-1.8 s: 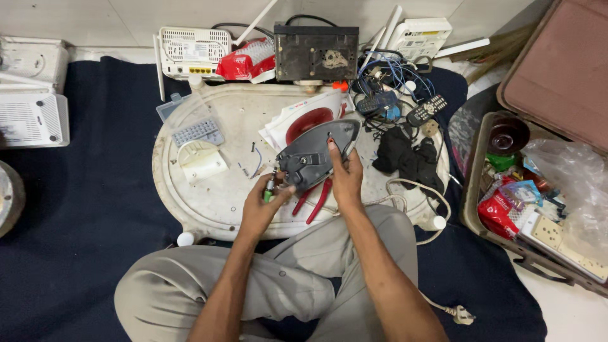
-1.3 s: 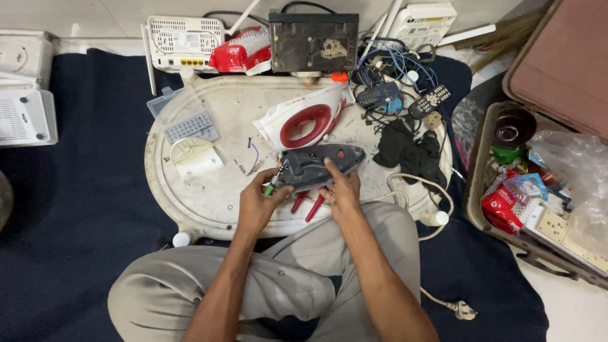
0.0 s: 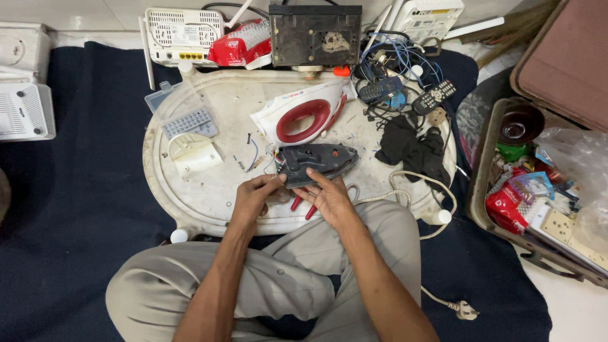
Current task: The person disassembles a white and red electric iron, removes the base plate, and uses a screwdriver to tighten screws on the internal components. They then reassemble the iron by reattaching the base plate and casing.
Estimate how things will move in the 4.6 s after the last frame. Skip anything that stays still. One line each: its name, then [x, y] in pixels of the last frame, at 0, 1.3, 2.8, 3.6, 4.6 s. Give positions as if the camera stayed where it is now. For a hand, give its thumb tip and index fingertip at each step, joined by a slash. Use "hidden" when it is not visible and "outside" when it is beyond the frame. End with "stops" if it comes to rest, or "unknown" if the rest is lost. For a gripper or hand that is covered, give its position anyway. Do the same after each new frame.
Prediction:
white and red iron casing: [301, 115] [301, 115] [262, 80] [231, 79] [218, 68]
green-handled screwdriver: hidden hidden [278, 102] [244, 105] [237, 119]
left hand: [281, 176]/[283, 184] [284, 182]/[282, 183] [298, 110]/[271, 91] [280, 106]/[261, 93] [254, 95]/[240, 81]
right hand: [309, 171]/[308, 163] [313, 174]/[320, 162] [323, 184]/[323, 165] [330, 172]/[318, 164] [312, 180]/[308, 173]

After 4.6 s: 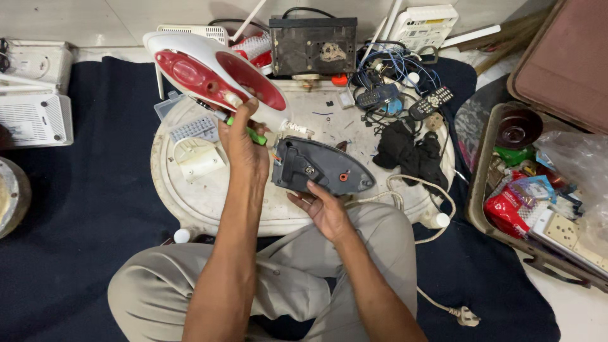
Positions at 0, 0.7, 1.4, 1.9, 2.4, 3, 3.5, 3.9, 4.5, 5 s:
dark grey iron base plate: [318, 167] [305, 189] [303, 187] [275, 184] [302, 203] [309, 187] [315, 175] stops
white and red iron casing: [219, 78] [239, 57] [282, 64] [308, 95] [280, 116] [293, 144] [281, 165] [280, 176] [278, 184] [280, 179]
green-handled screwdriver: [237, 125] [233, 90] [269, 89] [298, 124] [256, 147] [266, 162] [245, 174] [240, 183] [242, 191] [241, 172]
left hand: [252, 104]/[241, 92] [264, 70]/[255, 64] [310, 71]/[292, 59] [341, 113]/[325, 98] [293, 134]/[284, 125] [293, 155]/[291, 149] [263, 155]/[271, 161] [256, 162]/[266, 170] [254, 170]/[266, 177] [267, 165]/[251, 155]
right hand: [311, 184]/[307, 178] [281, 204]/[284, 183] [307, 193]/[298, 180] [331, 173]/[302, 168] [326, 176]/[299, 167] [332, 163]/[303, 161] [327, 171]/[290, 172] [321, 177]/[289, 177] [303, 197]/[289, 177] [325, 171]/[298, 170]

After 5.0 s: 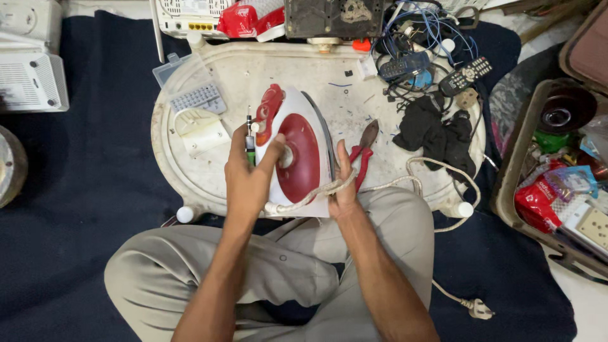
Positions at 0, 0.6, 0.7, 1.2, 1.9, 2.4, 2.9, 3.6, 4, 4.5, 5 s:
dark grey iron base plate: [326, 147] [297, 199] [298, 202] hidden hidden hidden hidden hidden hidden hidden hidden
white and red iron casing: [293, 154] [283, 157] [287, 159] [294, 159] [299, 163] [301, 176] [291, 175] [291, 176] [284, 170] [294, 173] [298, 170]
green-handled screwdriver: [250, 145] [237, 131] [242, 133] [250, 143] [250, 151] [254, 155] [251, 152] [253, 150] [244, 147] [260, 150] [279, 141]
left hand: [279, 139]/[261, 125] [262, 122]/[249, 122] [266, 126]/[257, 129] [273, 135]/[267, 133] [274, 158]/[268, 127] [284, 170]/[272, 129] [283, 172]/[277, 137] [281, 172]/[270, 141] [271, 168]/[261, 134] [285, 173]/[277, 132] [304, 144]/[280, 122]
right hand: [342, 146]/[311, 144] [343, 147]/[309, 142] [335, 142]/[297, 151] [334, 150]/[306, 152] [317, 184]/[309, 146] [316, 194]/[320, 132] [307, 188]/[312, 145] [327, 164]/[316, 158] [351, 178]/[359, 156] [311, 177]/[316, 135] [302, 180]/[308, 138]

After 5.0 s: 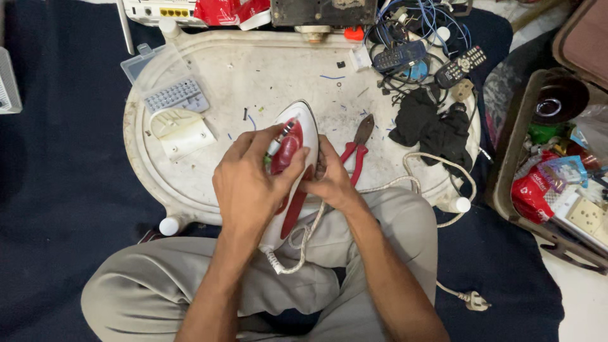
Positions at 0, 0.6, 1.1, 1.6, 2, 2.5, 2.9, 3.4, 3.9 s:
white and red iron casing: [293, 176] [288, 175] [309, 164] [302, 177] [303, 174] [296, 181] [294, 180] [288, 188] [292, 178]
green-handled screwdriver: [274, 148] [254, 139] [198, 161] [227, 147] [220, 149] [212, 159] [210, 157] [223, 163] [176, 158]
small metal screw: hidden hidden hidden hidden hidden [230, 139] [238, 142] [262, 153] [213, 131]
left hand: [301, 151]/[273, 126] [287, 141]/[263, 134] [212, 157]/[206, 159] [234, 151]/[227, 143] [232, 150]/[229, 144] [225, 144]/[230, 136] [230, 146]/[227, 138] [248, 152]/[255, 141] [205, 139]/[199, 129]
right hand: [296, 184]/[302, 138] [296, 179]/[303, 136] [329, 161]/[332, 131] [323, 165]/[320, 134] [322, 165]/[319, 136] [311, 173]/[310, 135] [303, 168]/[304, 136] [292, 181]/[296, 141] [302, 173]/[309, 135]

